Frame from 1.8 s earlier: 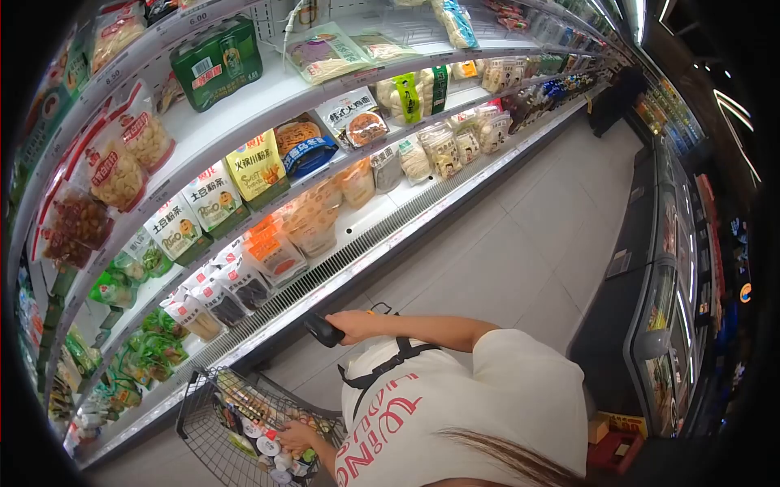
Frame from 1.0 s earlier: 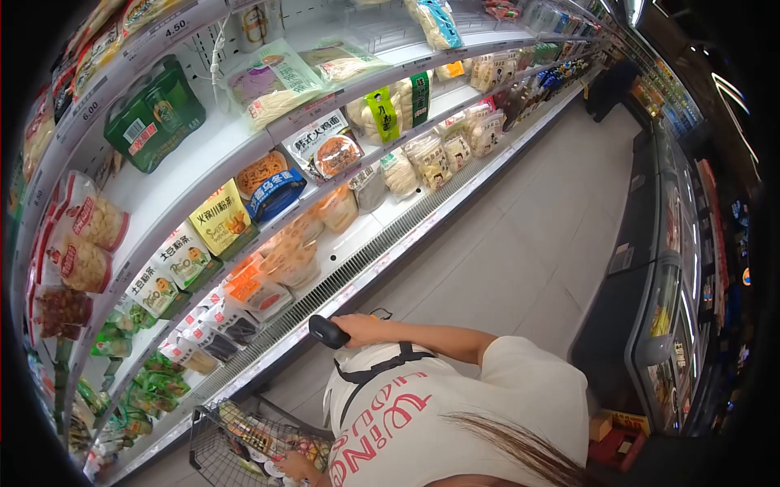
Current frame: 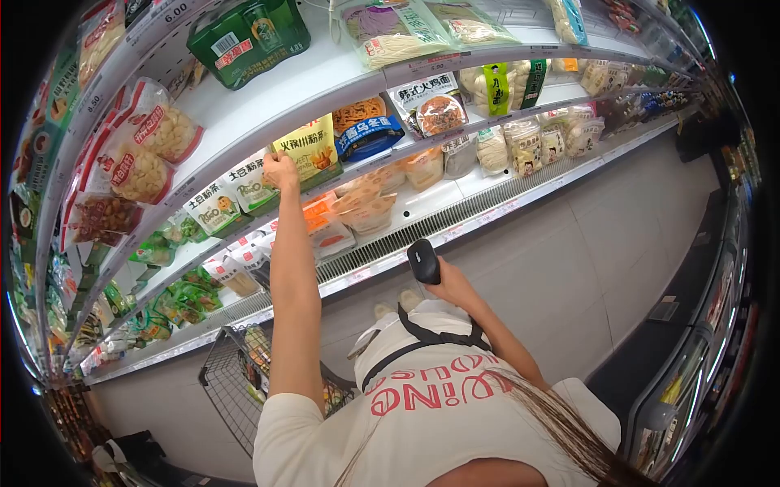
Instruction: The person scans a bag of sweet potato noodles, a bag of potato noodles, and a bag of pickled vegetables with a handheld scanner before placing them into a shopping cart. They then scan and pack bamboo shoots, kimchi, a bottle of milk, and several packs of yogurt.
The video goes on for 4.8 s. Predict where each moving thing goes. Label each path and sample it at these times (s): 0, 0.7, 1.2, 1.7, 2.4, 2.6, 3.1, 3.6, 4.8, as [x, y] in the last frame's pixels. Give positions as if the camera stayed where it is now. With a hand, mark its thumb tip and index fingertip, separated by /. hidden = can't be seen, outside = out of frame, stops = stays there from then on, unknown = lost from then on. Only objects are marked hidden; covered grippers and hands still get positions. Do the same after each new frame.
black handheld barcode scanner: [424, 262] [398, 234] [348, 290] [351, 260] [280, 345] [272, 350] [271, 347] [282, 323] [310, 269]
yellow bag of sweet potato noodles: [308, 150] [285, 240] [259, 271] [260, 260] [245, 403] [246, 407] [242, 383] stops
white and green bag of potato noodles: [252, 181] [252, 181] [252, 181] [252, 181] [252, 181] [252, 181] [252, 181] [252, 181] [244, 196]
left hand: [282, 153]/[278, 156] [289, 229]/[300, 227] [259, 247]/[274, 232] [246, 270]/[250, 271] [255, 410]/[253, 409] [247, 403]/[248, 409] [249, 379]/[251, 374] [230, 312]/[230, 309] [220, 191]/[223, 186]
right hand: [427, 285]/[430, 263] [396, 263]/[400, 238] [361, 319]/[349, 293] [357, 291]/[354, 276] [289, 354]/[284, 340] [281, 362]/[278, 345] [278, 361]/[276, 345] [293, 340]/[291, 322] [314, 292]/[318, 270]

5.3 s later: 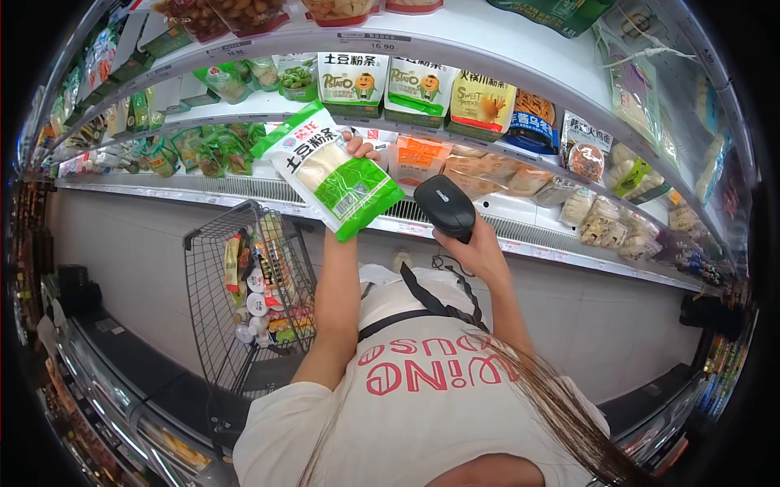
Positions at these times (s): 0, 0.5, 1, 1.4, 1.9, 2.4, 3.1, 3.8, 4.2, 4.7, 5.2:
black handheld barcode scanner: [445, 206] [397, 248] [390, 241] [326, 254] [289, 260] [307, 242] [383, 239] [389, 234] [387, 232] [372, 226] [312, 208]
white and green bag of potato noodles: [327, 170] [305, 193] [282, 203] [216, 265] [222, 277] [214, 265] [203, 258] stops
green pouch of pickled vegetables: [224, 82] [224, 82] [224, 82] [224, 82] [224, 82] [224, 82] [224, 82] [224, 82] [233, 85] [210, 113] [218, 217]
left hand: [324, 146]/[346, 138] [308, 155]/[328, 147] [275, 182]/[276, 174] [228, 276]/[223, 269] [233, 279]/[228, 274] [222, 250]/[224, 249] [285, 71]/[275, 66] [242, 86]/[226, 92] [207, 81]/[200, 79] [191, 120]/[192, 111] [199, 188]/[205, 194]
right hand: [437, 235]/[450, 206] [399, 283]/[398, 239] [383, 277]/[385, 252] [332, 277]/[334, 253] [294, 280]/[299, 257] [310, 266]/[322, 245] [375, 262]/[392, 243] [381, 256]/[396, 238] [379, 255]/[395, 236] [366, 251]/[380, 229] [316, 245]/[316, 206]

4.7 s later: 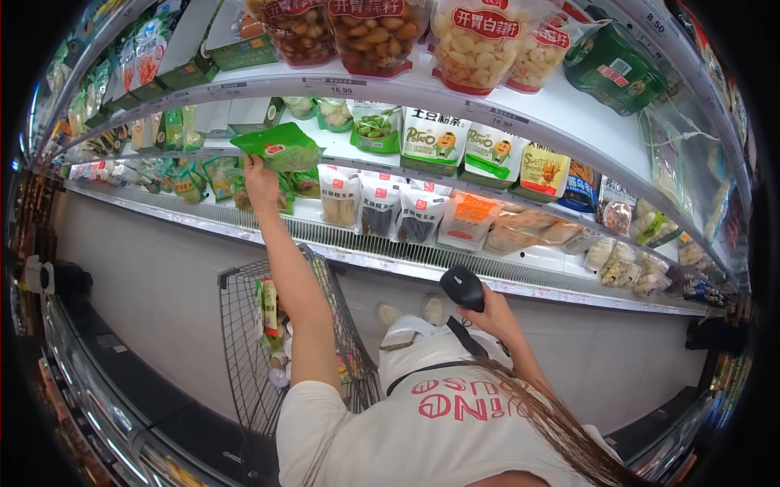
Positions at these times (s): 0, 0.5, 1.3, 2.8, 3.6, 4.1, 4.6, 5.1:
black handheld barcode scanner: [463, 287] [439, 278] [426, 325] [389, 313] [375, 311] [370, 280] [338, 263] [272, 237]
wire shopping cart: [280, 347] [280, 347] [280, 347] [280, 347] [273, 382] [228, 363] [177, 337] [150, 311]
green pouch of pickled vegetables: [278, 149] [326, 276] [340, 314] [254, 302] [127, 262] stops
left hand: [255, 153]/[257, 143] [302, 244]/[310, 252] [341, 280]/[362, 288] [268, 305]/[274, 305] [350, 372]/[343, 364] [300, 355]/[295, 345] [238, 324]/[232, 313] [190, 299]/[187, 293]
right hand: [459, 311]/[468, 290] [443, 313]/[441, 275] [454, 328]/[439, 310] [406, 328]/[401, 312] [393, 321]/[389, 307] [379, 290]/[380, 275] [336, 273]/[344, 264] [269, 250]/[283, 243]

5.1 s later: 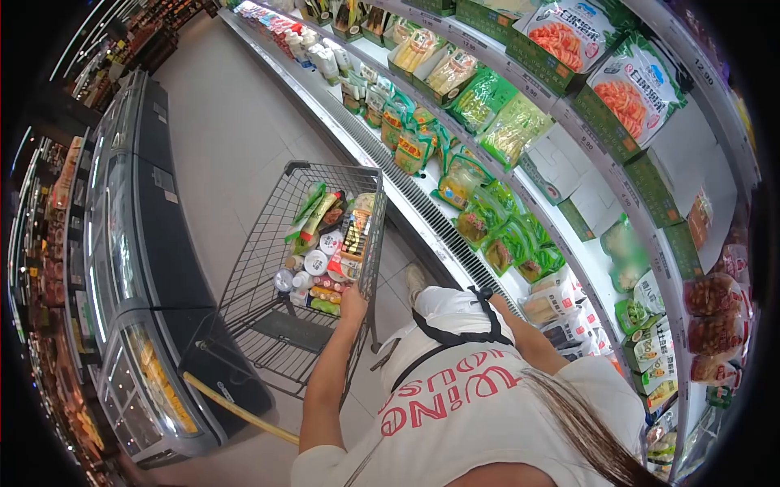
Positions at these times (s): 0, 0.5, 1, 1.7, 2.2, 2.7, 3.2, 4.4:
black handheld barcode scanner: [484, 293] [472, 263] [432, 230] [430, 212] [442, 228] [447, 192] [420, 153] [436, 201]
wire shopping cart: [305, 278] [269, 226] [249, 198] [253, 145] stops
green and clear pack of bamboo shoots: [481, 100] [481, 100] [481, 100] [481, 100] [481, 100] [465, 95] [422, 93] [478, 100]
left hand: [362, 292]/[361, 281] [320, 242]/[321, 232] [299, 213]/[298, 208] [421, 117]/[427, 108] [469, 109]/[463, 98] [453, 98]/[450, 89] [406, 104]/[407, 96] [462, 127]/[467, 103]
right hand: [476, 305]/[488, 305] [452, 266]/[463, 269] [428, 235]/[437, 240] [419, 221]/[433, 222] [428, 234]/[444, 234] [432, 202]/[448, 204] [408, 168]/[428, 160] [420, 211]/[439, 213]

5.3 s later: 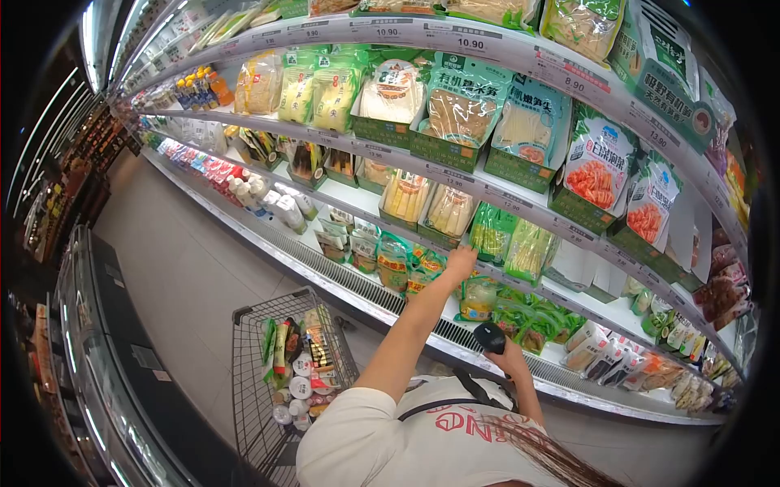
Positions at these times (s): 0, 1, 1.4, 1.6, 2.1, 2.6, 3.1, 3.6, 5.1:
black handheld barcode scanner: [490, 337] [451, 345] [474, 361] [501, 380] [515, 410] [506, 406] [518, 402] [543, 399] [560, 386]
wire shopping cart: [290, 371] [339, 355] [365, 371] [385, 384] [369, 419] [368, 437] [377, 429] [360, 429] [360, 429]
white and green bag of kimchi: [597, 163] [597, 163] [597, 163] [597, 163] [597, 163] [597, 163] [597, 163] [606, 163] [531, 378]
left hand: [467, 262]/[470, 257] [376, 359]/[361, 343] [417, 374]/[410, 357] [428, 389]/[422, 373] [403, 421]/[394, 407] [411, 426]/[401, 413] [417, 419]/[399, 396] [580, 140]/[561, 122] [506, 320]/[518, 318]
right hand: [485, 354]/[496, 339] [448, 365]/[454, 349] [473, 378]/[478, 370] [498, 396]/[503, 384] [514, 427]/[521, 411] [507, 423]/[512, 407] [517, 418]/[522, 401] [539, 415]/[546, 402] [557, 409]/[557, 389]

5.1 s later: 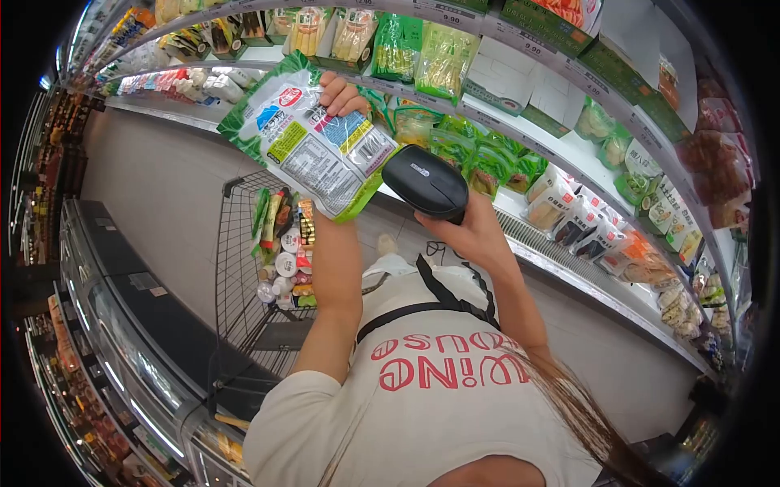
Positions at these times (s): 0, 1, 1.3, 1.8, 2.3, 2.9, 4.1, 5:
black handheld barcode scanner: [425, 184] [398, 202] [382, 192] [394, 189] [394, 191] [427, 201] [406, 185] [410, 187]
white and green bag of kimchi: [311, 136] [270, 220] [271, 221] [275, 211] [249, 203] stops
left hand: [309, 87]/[322, 82] [280, 240]/[279, 244] [287, 223]/[291, 238] [288, 223]/[285, 239] [306, 60]/[309, 56] outside outside outside
right hand: [422, 219]/[424, 190] [399, 222]/[406, 211] [383, 213]/[387, 196] [393, 212]/[402, 193] [396, 214]/[404, 196] [423, 225]/[435, 206] [399, 209]/[415, 190] [402, 209]/[418, 191]

